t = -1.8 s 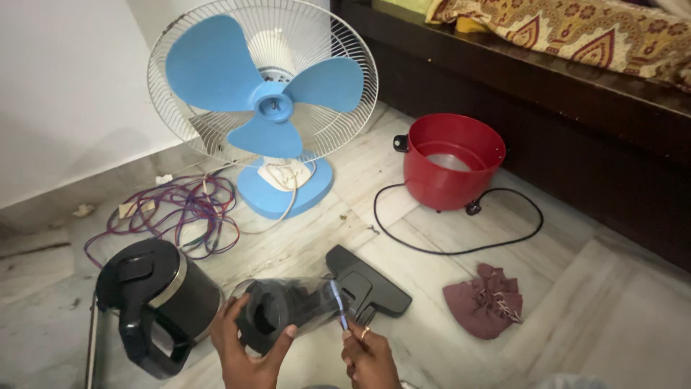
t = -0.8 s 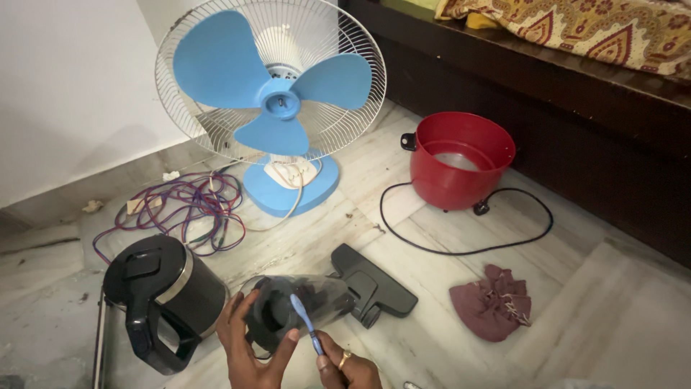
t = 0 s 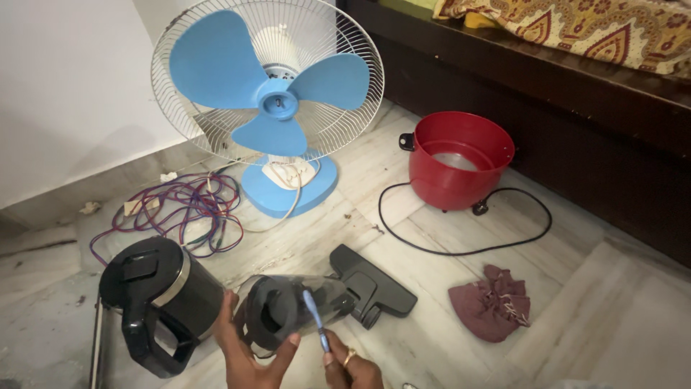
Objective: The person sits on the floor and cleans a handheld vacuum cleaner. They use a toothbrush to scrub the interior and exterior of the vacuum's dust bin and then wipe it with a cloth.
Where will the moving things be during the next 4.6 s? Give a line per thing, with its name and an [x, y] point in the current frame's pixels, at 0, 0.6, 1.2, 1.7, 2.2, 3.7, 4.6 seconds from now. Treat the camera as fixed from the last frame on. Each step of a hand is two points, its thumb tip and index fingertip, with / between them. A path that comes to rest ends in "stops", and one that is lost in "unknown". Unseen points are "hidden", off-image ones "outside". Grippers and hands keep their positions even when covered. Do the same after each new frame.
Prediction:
blue toothbrush: [317, 319] [312, 325] [314, 321] [321, 315] [315, 322] [337, 310] [341, 308]
left hand: [294, 336]/[228, 296] [295, 331]/[233, 300] [293, 334]/[237, 293] [294, 329]/[241, 295] [292, 329]/[238, 301] [289, 327]/[242, 301] [287, 325]/[245, 300]
right hand: [329, 356]/[327, 337] [328, 359]/[329, 339] [328, 355]/[327, 337] [334, 354]/[329, 332] [330, 353]/[328, 334] [343, 343]/[341, 326] [345, 337]/[341, 322]

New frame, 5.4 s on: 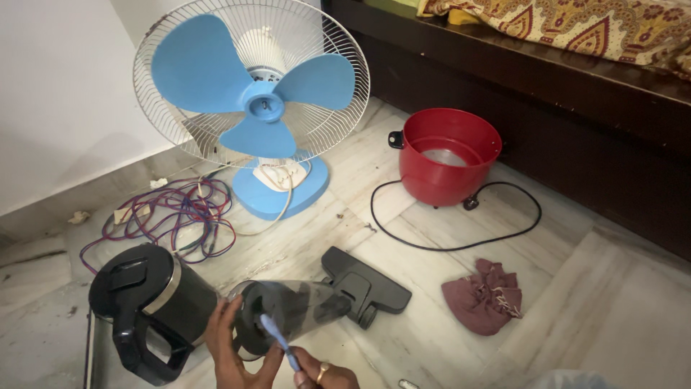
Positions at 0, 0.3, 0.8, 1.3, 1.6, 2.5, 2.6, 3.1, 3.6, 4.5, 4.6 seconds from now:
clear vacuum dust bin with black floor head: [311, 304] [311, 302] [312, 303] [313, 302] [313, 303] [311, 304] [313, 301] [312, 302] [313, 302] [352, 312] [353, 311]
blue toothbrush: [282, 341] [305, 326] [315, 319] [323, 315] [344, 309] [325, 323] [303, 336] [331, 311] [349, 313] [381, 289] [380, 290]
left hand: [281, 342]/[237, 301] [284, 340]/[239, 301] [286, 335]/[237, 307] [288, 334]/[232, 302] [287, 336]/[235, 303] [287, 338]/[238, 306] [287, 338]/[239, 305] [288, 333]/[238, 303] [291, 336]/[241, 302] [332, 376]/[349, 365] [331, 381]/[351, 374]
right hand: [301, 369]/[296, 351] [319, 360]/[317, 341] [327, 353]/[324, 337] [331, 348]/[328, 331] [350, 334]/[347, 328] [333, 356]/[330, 338] [318, 371]/[313, 350] [336, 343]/[334, 327] [352, 338]/[345, 329] [379, 298]/[370, 313] [377, 300]/[369, 316]

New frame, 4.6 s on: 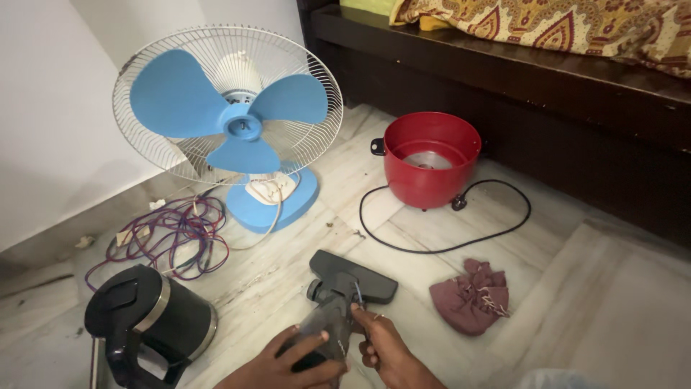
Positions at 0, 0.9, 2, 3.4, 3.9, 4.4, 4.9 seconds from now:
clear vacuum dust bin with black floor head: [333, 318] [322, 334] [326, 320] stops
blue toothbrush: [360, 296] [350, 303] [354, 373] [355, 323] [350, 318] [346, 324] [342, 385]
left hand: [311, 387]/[331, 380] [285, 379]/[277, 357] [271, 384]/[291, 349] [275, 378]/[291, 350] [276, 381]/[293, 351] [273, 382]/[293, 353] [278, 379]/[295, 350]
right hand: [357, 306]/[350, 322] [343, 316]/[349, 332] outside/[370, 381] [370, 345]/[366, 343] [370, 333]/[364, 326] [370, 344]/[365, 333] [370, 388]/[358, 373]

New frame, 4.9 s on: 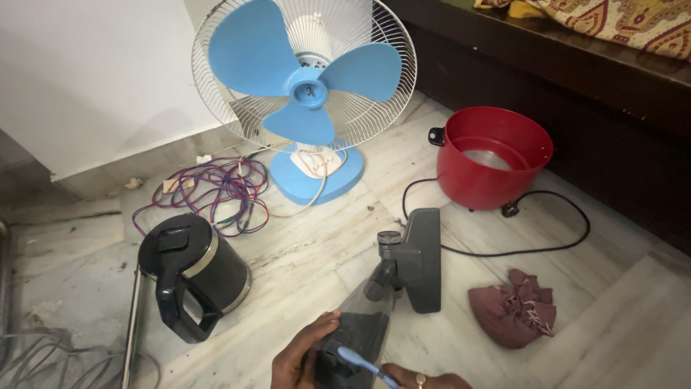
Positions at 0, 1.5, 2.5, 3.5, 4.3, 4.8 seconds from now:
clear vacuum dust bin with black floor head: [368, 306] [365, 304] [361, 306] [353, 299] [405, 241] [375, 264]
blue toothbrush: [369, 367] [394, 273] [385, 273] [403, 329] [440, 248] [411, 269]
left hand: [312, 350]/[334, 326] [306, 341]/[326, 321] [308, 332]/[317, 317] [308, 336]/[309, 293] [378, 208]/[396, 179] [323, 254]/[329, 231]
right hand: [399, 377]/[387, 359] [409, 289]/[411, 287] [398, 284]/[407, 294] [415, 337]/[418, 335] [426, 267]/[423, 266] [404, 305]/[409, 270]

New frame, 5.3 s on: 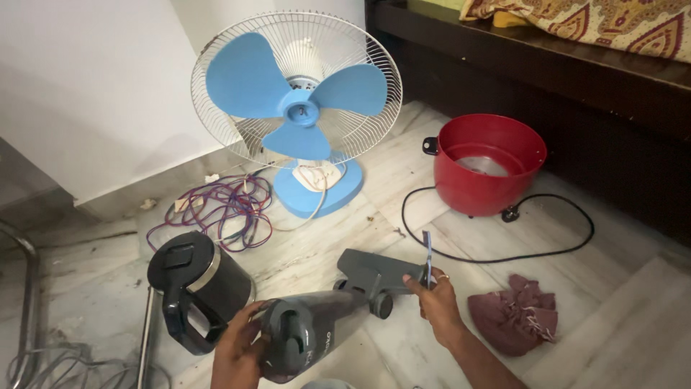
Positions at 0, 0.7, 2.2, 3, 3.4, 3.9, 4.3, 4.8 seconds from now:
clear vacuum dust bin with black floor head: [339, 311] [371, 345] [380, 341] [377, 335] stops
blue toothbrush: [429, 259] [505, 219] [460, 259] [445, 261] [408, 318] [366, 350] [360, 348] [376, 345]
left hand: [265, 338]/[265, 301] [274, 371]/[289, 346] [295, 373]/[294, 343] [299, 360]/[305, 346] [298, 350]/[300, 338] [305, 348]/[297, 336] stops
right hand: [405, 278]/[414, 275] [491, 294]/[489, 255] [445, 284]/[446, 291] [446, 277]/[449, 287] [423, 345]/[425, 357] [386, 387]/[379, 354] outside/[376, 358] [388, 384]/[385, 355]

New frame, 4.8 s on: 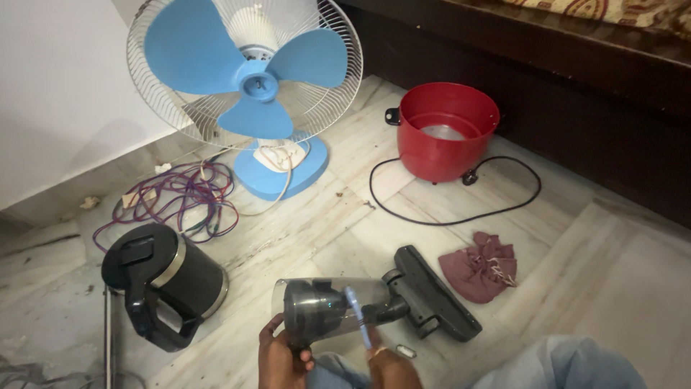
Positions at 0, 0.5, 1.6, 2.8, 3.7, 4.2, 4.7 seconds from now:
blue toothbrush: [358, 316] [342, 322] [356, 311] [366, 303] [341, 331] [362, 319] [340, 326]
right hand: [373, 351]/[368, 324] [357, 350]/[353, 325] [369, 341]/[372, 319] [384, 344]/[380, 325] [359, 357]/[359, 351] [375, 350]/[374, 345] [361, 355]/[360, 349]

